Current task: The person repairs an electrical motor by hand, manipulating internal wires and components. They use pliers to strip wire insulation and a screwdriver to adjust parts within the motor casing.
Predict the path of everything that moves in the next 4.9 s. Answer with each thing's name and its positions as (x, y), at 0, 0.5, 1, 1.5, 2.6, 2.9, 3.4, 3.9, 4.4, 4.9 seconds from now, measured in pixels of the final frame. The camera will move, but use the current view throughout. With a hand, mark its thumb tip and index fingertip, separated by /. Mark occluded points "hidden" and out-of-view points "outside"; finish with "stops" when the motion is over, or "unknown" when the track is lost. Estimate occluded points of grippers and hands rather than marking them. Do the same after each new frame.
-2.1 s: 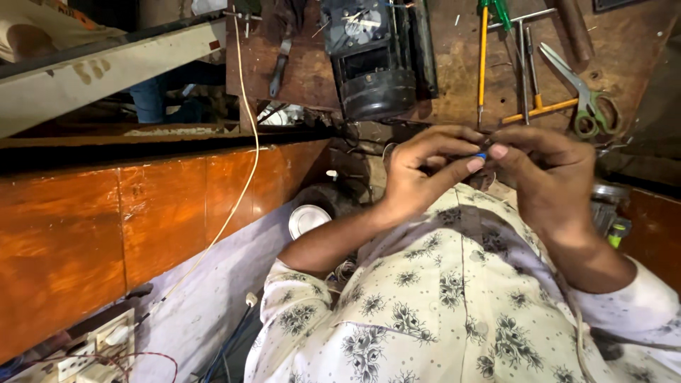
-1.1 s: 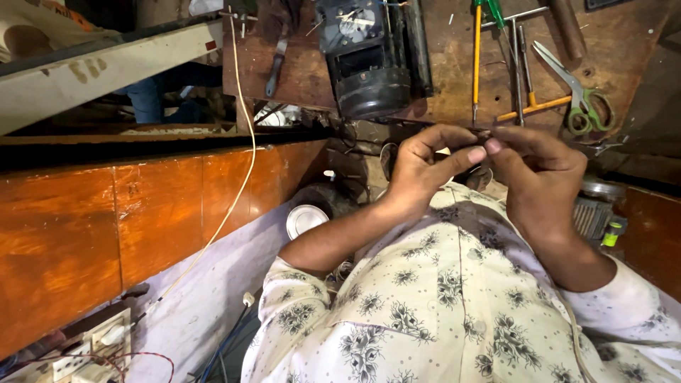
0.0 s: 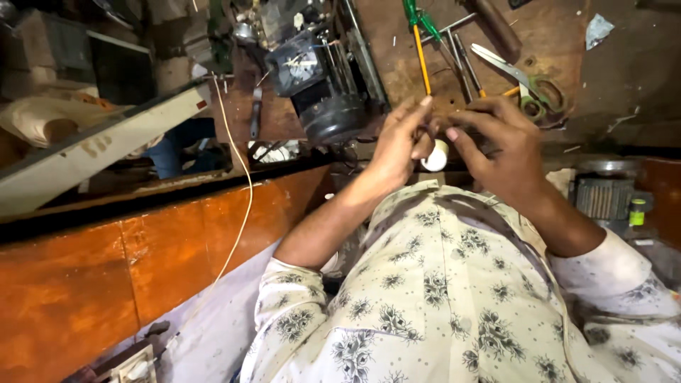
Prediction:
white capacitor with blue wire leads: (434, 156) (453, 156) (430, 167) (433, 177) (403, 173) (423, 136) (431, 153) (436, 155) (429, 153) (423, 150)
left hand: (419, 102)/(431, 108) (420, 86)/(462, 86) (442, 127)/(448, 118) (437, 140)/(447, 133) (406, 137)/(407, 125) (420, 141)/(423, 127) (424, 158)/(421, 147) (419, 160)/(424, 153) (421, 157)/(418, 145) (420, 157)/(423, 142)
right hand: (456, 133)/(458, 115) (478, 149)/(463, 121) (463, 136)/(455, 121) (459, 132)/(455, 121) (454, 94)/(462, 83) (466, 92)/(462, 85) (457, 152)/(450, 146) (453, 149)/(445, 144) (448, 156)/(441, 146) (463, 153)/(466, 143)

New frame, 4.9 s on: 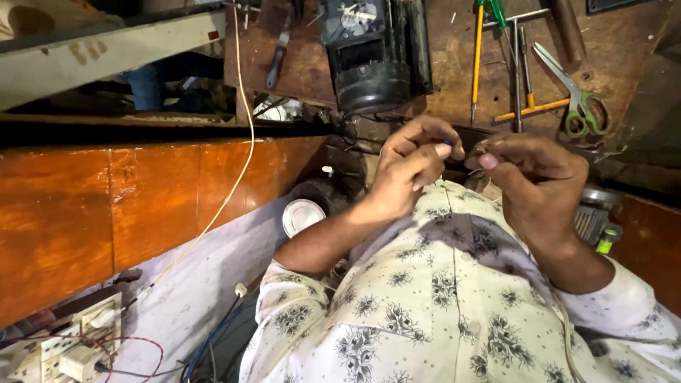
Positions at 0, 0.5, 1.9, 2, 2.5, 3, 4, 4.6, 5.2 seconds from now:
white capacitor with blue wire leads: (447, 145) (491, 155) hidden hidden hidden (493, 179) (441, 132) hidden hidden
green-handled screwdriver with steel shaft: (502, 26) (502, 26) (502, 26) (502, 26) (502, 26) (502, 26) (508, 39) (603, 63) (624, 156)
left hand: (442, 150)/(449, 136) (499, 161)/(504, 141) (494, 178)/(494, 169) (494, 179)/(493, 170) (506, 184)/(505, 173) (509, 186)/(507, 169) (451, 115)/(455, 122) (465, 91)/(476, 94) (530, 77)/(545, 85)
right hand: (487, 159)/(494, 149) (526, 160)/(521, 147) outside outside outside (616, 200)/(612, 182) (515, 52)/(519, 46) (662, 112)/(662, 92) (638, 191)/(639, 179)

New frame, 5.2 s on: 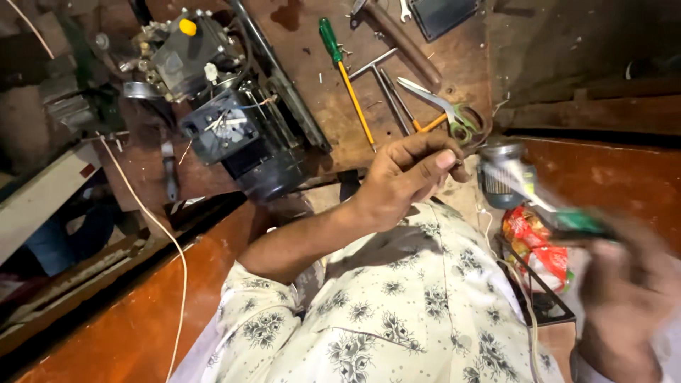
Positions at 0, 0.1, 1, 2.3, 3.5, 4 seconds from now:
green-handled screwdriver with steel shaft: (555, 213) (612, 206) (544, 228) (511, 218) (496, 203) (512, 198)
left hand: (443, 159)/(458, 157) (447, 156)/(460, 157) (454, 159)/(468, 157) (447, 166)/(459, 155) (439, 157)/(443, 159) (443, 156)/(451, 153)
right hand: (574, 229)/(569, 211) (607, 249)/(602, 216) (569, 255)/(581, 236) (541, 250)/(536, 228) (526, 226)/(509, 210) (524, 217)/(526, 196)

